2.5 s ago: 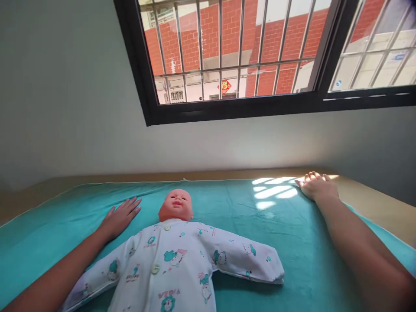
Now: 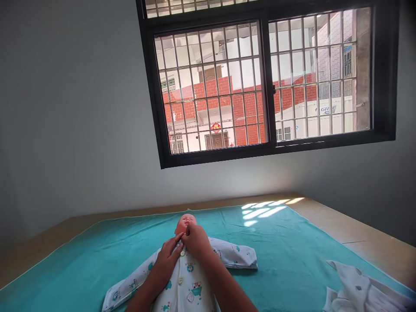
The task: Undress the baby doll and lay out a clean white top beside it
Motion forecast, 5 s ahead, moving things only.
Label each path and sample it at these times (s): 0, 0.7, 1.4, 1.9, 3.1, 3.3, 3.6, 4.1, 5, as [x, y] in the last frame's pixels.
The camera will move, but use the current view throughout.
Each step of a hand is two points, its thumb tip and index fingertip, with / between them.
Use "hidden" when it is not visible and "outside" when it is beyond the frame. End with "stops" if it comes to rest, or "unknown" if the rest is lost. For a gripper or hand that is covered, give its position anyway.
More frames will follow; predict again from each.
teal-patterned baby shirt: [186, 276] [192, 253] [194, 263] [198, 267] [193, 278] [192, 277] [192, 270] [193, 268] [192, 263]
left hand: [181, 243]/[183, 235] [178, 256]/[183, 250] [175, 264]/[181, 250] [186, 268]/[185, 252] [181, 262]/[182, 261] [179, 265]/[180, 267] [176, 284]/[184, 275] [177, 286]/[182, 284] [173, 284]/[182, 284]

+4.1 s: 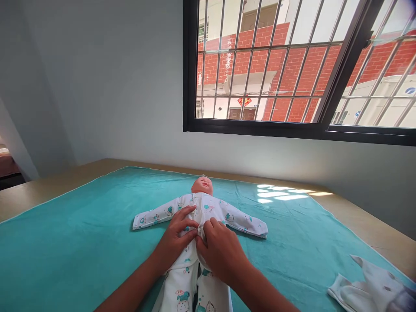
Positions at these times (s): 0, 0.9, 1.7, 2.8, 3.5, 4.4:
teal-patterned baby shirt: [202, 221] [202, 218] [200, 223] [196, 224] [223, 228] [221, 226]
left hand: [195, 230]/[199, 230] [192, 227]/[200, 230] [189, 229]/[201, 231] [179, 224]/[182, 228] [207, 246]/[207, 225] [144, 216]/[147, 213]
right hand: [202, 235]/[204, 237] [200, 231]/[201, 235] [206, 236]/[208, 245] [221, 223]/[230, 231] [260, 232]/[267, 245] [260, 233]/[266, 246]

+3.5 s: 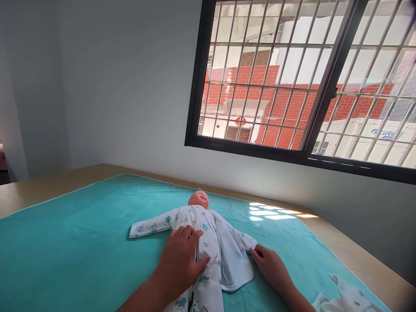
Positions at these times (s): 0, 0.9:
left hand: [204, 256]/[205, 236] [142, 224]/[145, 222]

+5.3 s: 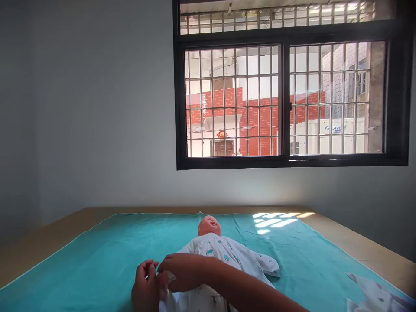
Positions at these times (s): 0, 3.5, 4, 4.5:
teal-patterned baby shirt: [221, 260] [261, 273] stops
teal-patterned baby pants: [205, 295] [202, 270] [198, 277] [201, 296]
left hand: [151, 262]/[153, 262] [179, 262]/[173, 258] [181, 263]/[172, 257] [181, 264]/[173, 256]
right hand: [168, 289]/[160, 281] [230, 305]/[217, 265] [213, 264]/[213, 248] [214, 266]/[213, 247]

